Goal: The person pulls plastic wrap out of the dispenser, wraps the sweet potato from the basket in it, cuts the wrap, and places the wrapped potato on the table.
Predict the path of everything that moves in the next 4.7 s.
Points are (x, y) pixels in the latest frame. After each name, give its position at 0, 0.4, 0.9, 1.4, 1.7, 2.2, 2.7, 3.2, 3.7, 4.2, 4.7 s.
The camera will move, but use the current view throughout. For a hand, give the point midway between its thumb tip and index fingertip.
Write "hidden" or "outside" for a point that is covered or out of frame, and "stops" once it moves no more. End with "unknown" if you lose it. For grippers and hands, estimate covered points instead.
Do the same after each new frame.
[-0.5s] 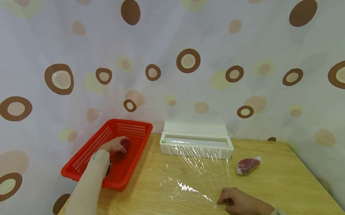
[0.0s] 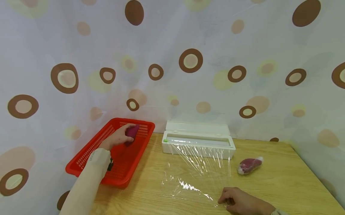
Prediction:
purple sweet potato: (131, 134) (147, 134) (172, 154) (194, 178) (198, 186) (201, 187) (201, 190) (202, 188) (202, 187) stops
clear plastic wrap sheet: (197, 176) (197, 177) (198, 177) (198, 176) (198, 176) (198, 175) (198, 174) (197, 172) (197, 169) stops
left hand: (141, 132) (154, 133) (179, 153) (196, 175) (199, 181) (202, 184) (201, 187) (199, 194) (200, 188) (203, 184) (202, 179)
right hand: (223, 201) (223, 202) (223, 202) (224, 201) (224, 201) (224, 201) (221, 202) (219, 199) (219, 191) (219, 185) (215, 180)

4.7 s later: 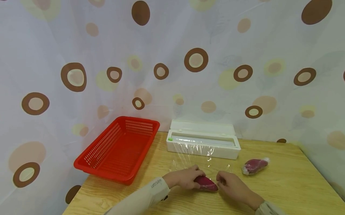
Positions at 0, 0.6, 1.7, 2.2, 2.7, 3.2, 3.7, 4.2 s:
purple sweet potato: (205, 184) (203, 181) (203, 176) (204, 174) (203, 172) (203, 170) (204, 168) (204, 166)
clear plastic wrap sheet: (201, 165) (201, 165) (202, 162) (202, 162) (203, 161) stops
left hand: (206, 178) (205, 175) (203, 168) (202, 169) (202, 168) (201, 165) (201, 165) (200, 162)
right hand: (219, 180) (212, 181) (209, 172) (210, 169) (212, 165) (210, 163) (208, 166) (210, 164)

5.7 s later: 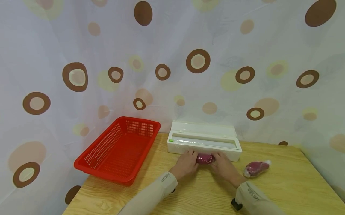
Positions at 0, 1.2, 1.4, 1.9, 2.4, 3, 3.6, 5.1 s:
purple sweet potato: (204, 159) (202, 162) (195, 161) stops
clear plastic wrap sheet: (204, 156) (200, 157) (199, 157) (195, 159) (188, 160) (185, 160) stops
left hand: (200, 157) (184, 147) (180, 145) (179, 144) (175, 144) stops
right hand: (213, 156) (211, 157) (207, 153) (189, 142) (181, 138) (176, 139) stops

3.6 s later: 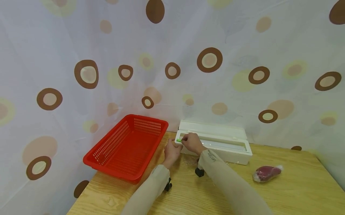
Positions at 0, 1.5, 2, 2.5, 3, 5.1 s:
clear plastic wrap sheet: (192, 160) (191, 160) (192, 160) (193, 160) (194, 160) (209, 163)
green slide cutter: (179, 140) (179, 141) (179, 141) (180, 141) (182, 141) (249, 153)
right hand: (185, 140) (183, 140) (183, 139) (184, 140) (187, 140) (261, 159)

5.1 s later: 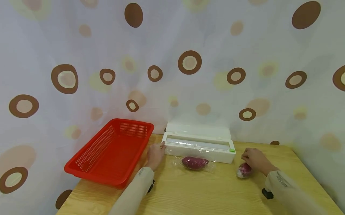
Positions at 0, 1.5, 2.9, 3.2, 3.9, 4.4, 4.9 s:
left hand: (170, 141) (194, 158) (193, 160) (193, 163) (194, 157) (196, 156) (197, 154)
right hand: (242, 155) (202, 161) (201, 162) (201, 162) (202, 153) (204, 152) (206, 152)

